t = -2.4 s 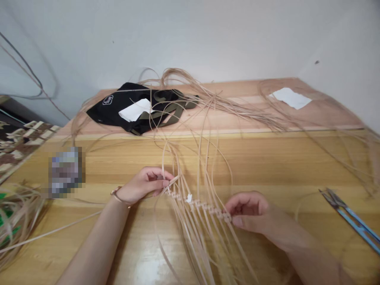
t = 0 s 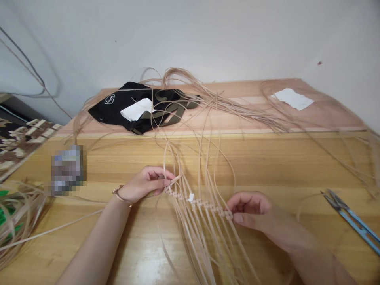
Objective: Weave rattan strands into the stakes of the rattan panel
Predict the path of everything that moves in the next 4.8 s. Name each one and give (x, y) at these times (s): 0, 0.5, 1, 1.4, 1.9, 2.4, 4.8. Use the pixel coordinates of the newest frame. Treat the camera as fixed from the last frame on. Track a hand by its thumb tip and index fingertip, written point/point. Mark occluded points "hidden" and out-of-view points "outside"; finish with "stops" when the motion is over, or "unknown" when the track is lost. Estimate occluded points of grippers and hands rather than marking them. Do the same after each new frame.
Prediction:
right hand: (233, 218)/(228, 212) (230, 206)/(227, 204) (232, 192)/(230, 194) (234, 189)/(232, 191) (236, 189)/(234, 192) (237, 190)/(234, 193) (57, 214)/(58, 189)

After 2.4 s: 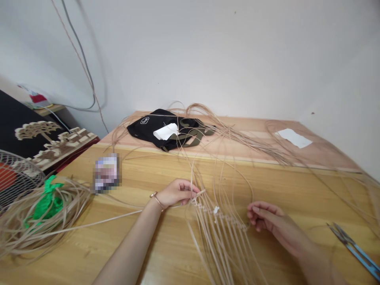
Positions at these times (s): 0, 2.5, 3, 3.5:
right hand: (253, 208)/(249, 211) (98, 209)/(100, 188) stops

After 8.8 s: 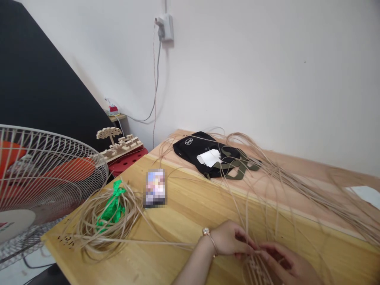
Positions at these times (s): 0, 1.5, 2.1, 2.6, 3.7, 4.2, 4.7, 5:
woven rattan panel with long stakes: (260, 272) (267, 280) (270, 281) (270, 281) (269, 281) (269, 281) (273, 283) (273, 283)

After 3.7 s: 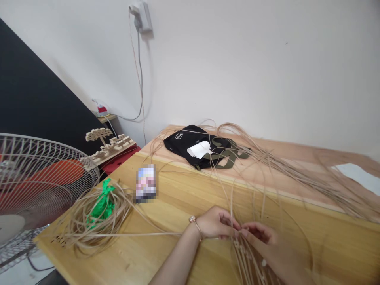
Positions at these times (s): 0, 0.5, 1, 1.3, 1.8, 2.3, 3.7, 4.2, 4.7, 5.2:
right hand: (242, 229)/(239, 230) (243, 229)/(240, 232) (244, 229)/(242, 235) (243, 228)/(242, 233) (243, 227)/(241, 230) (243, 228)/(241, 233) (243, 229)/(239, 230) (242, 229)/(240, 229) (241, 230)/(245, 232) (242, 231)/(247, 237)

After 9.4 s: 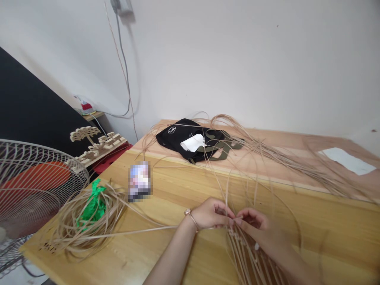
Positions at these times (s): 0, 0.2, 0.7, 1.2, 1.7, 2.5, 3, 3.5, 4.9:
right hand: (235, 217)/(236, 221) (235, 218)/(236, 220) (241, 218)/(236, 223) (241, 231)/(240, 235) (241, 231)/(237, 233) (237, 222)/(232, 214) (236, 224)/(229, 215) (237, 223)/(230, 216) (248, 236)/(240, 230)

